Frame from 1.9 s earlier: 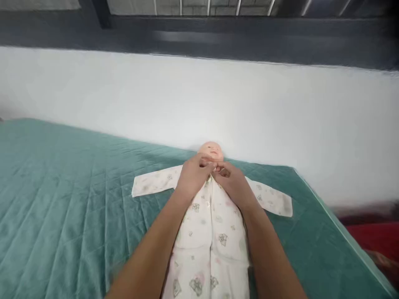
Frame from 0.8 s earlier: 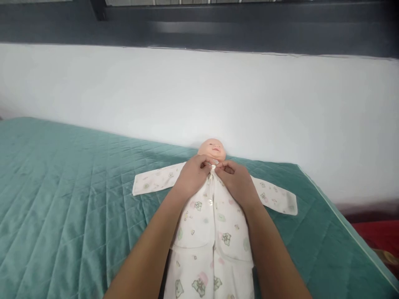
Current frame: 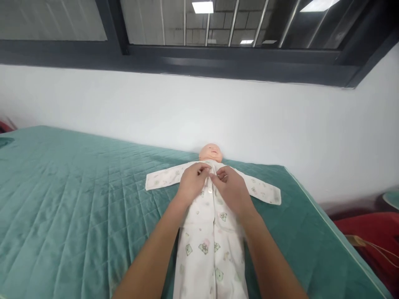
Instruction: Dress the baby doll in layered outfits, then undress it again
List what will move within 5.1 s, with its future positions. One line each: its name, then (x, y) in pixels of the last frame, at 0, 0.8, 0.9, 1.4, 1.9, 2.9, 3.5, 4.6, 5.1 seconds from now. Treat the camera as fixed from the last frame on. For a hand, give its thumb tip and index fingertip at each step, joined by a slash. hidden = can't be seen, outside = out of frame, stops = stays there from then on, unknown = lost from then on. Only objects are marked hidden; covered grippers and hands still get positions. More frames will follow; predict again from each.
printed white baby shirt: (211, 191) (213, 194) (213, 194) (212, 195) (212, 196) (213, 195) (213, 194) (211, 199) (215, 205)
left hand: (208, 170)/(212, 171) (214, 175)/(215, 178) (213, 176)/(215, 178) (213, 175)/(216, 172) (209, 180)/(211, 181) (217, 196)/(215, 199) (220, 197)/(212, 196) (179, 233)/(186, 219) (180, 238)/(183, 240)
right hand: (214, 174)/(217, 177) (215, 177)/(217, 177) (214, 178)/(216, 177) (212, 183)/(215, 175) (215, 195)/(218, 190) (218, 196)/(218, 198) (214, 205)/(216, 201) (213, 203)/(216, 198) (208, 245)/(215, 255)

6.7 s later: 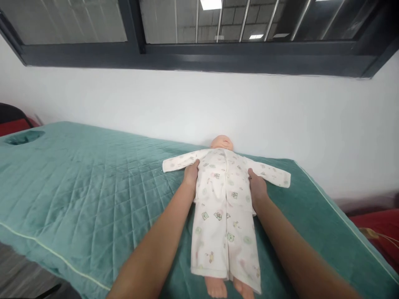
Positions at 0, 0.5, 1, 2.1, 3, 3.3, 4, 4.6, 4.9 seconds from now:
left hand: (200, 160)/(202, 164) (173, 158)/(179, 155) (167, 172)/(164, 170) (200, 198)/(201, 189) (207, 200)/(210, 200) (198, 190)/(196, 202) (194, 188)/(196, 198) (228, 291)/(236, 270) (232, 272)/(235, 269)
right hand: (247, 170)/(248, 178) (266, 170)/(255, 163) (260, 193)/(261, 185) (256, 206)/(251, 194) (244, 206)/(240, 203) (251, 208)/(244, 211) (256, 224)/(249, 210) (253, 291)/(255, 260) (249, 280)/(247, 263)

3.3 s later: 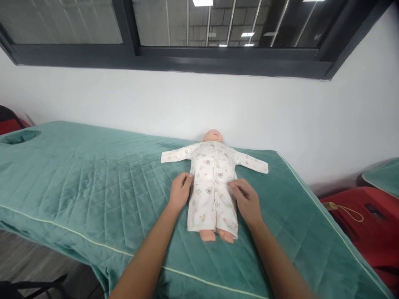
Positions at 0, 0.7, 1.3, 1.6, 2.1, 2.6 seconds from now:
left hand: (191, 175)/(191, 185) (188, 174)/(190, 182) (214, 241)/(220, 226) (217, 230)/(220, 229) (216, 244)/(222, 242) (192, 237)/(195, 226)
right hand: (233, 186)/(229, 189) (237, 197)/(233, 188) (233, 243)/(236, 223) (231, 236)/(230, 227) (241, 252)/(238, 238) (220, 239)/(212, 225)

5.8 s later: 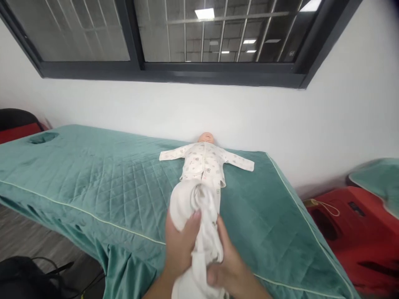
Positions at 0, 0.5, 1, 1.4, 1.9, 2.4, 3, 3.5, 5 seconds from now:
printed white baby shirt: (204, 163) (204, 163) (204, 163) (205, 164) (204, 165) (203, 165) (202, 164) (203, 165) (184, 170)
plain white cloth bundle: (197, 233) (259, 197) (267, 206) (247, 175) stops
right hand: (206, 283)/(204, 208) (258, 200)/(268, 179) (262, 194)/(271, 181) (207, 145)/(211, 142) (206, 145)/(204, 145) (208, 141)/(203, 143) (212, 140)/(208, 142) (216, 140)/(214, 141) (184, 153)/(184, 152)

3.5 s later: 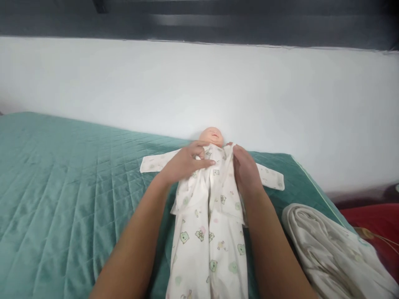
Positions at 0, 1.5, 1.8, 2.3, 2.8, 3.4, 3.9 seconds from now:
printed white baby shirt: (211, 187) (177, 186) (175, 188) (178, 183) (177, 181) (176, 182) (245, 191)
left hand: (213, 162)/(197, 166) (172, 155)/(173, 155) (170, 157)/(174, 154) (164, 159)/(172, 155) (159, 160)/(165, 151) (170, 163)/(172, 150) (203, 161)/(214, 153)
right hand: (235, 148)/(229, 147) (179, 163)/(179, 160) (178, 165)/(175, 164) (184, 157)/(180, 156) (184, 155)/(179, 152) (225, 155)/(219, 152) (246, 168)/(241, 157)

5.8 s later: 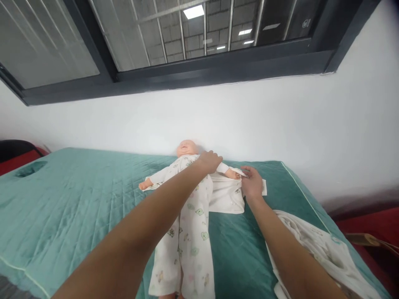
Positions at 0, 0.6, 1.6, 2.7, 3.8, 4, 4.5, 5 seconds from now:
printed white baby pants: (188, 233) (188, 233) (188, 233) (185, 226) (185, 234) (185, 237) (188, 243) (189, 245)
baby doll: (188, 151) (190, 157) (191, 162) stops
left hand: (214, 167)/(218, 164) (206, 172)/(207, 170) (172, 171)/(177, 173) (188, 178)/(186, 165) (191, 180)/(196, 181) (189, 181)/(190, 187) (177, 194)/(176, 202) (176, 193)/(173, 204)
right hand: (242, 177)/(240, 169) (237, 171)/(235, 169) (208, 174)/(210, 172) (191, 183)/(202, 167) (193, 185)/(197, 187) (192, 188)/(203, 193) (194, 194)/(207, 198) (204, 203)/(215, 213)

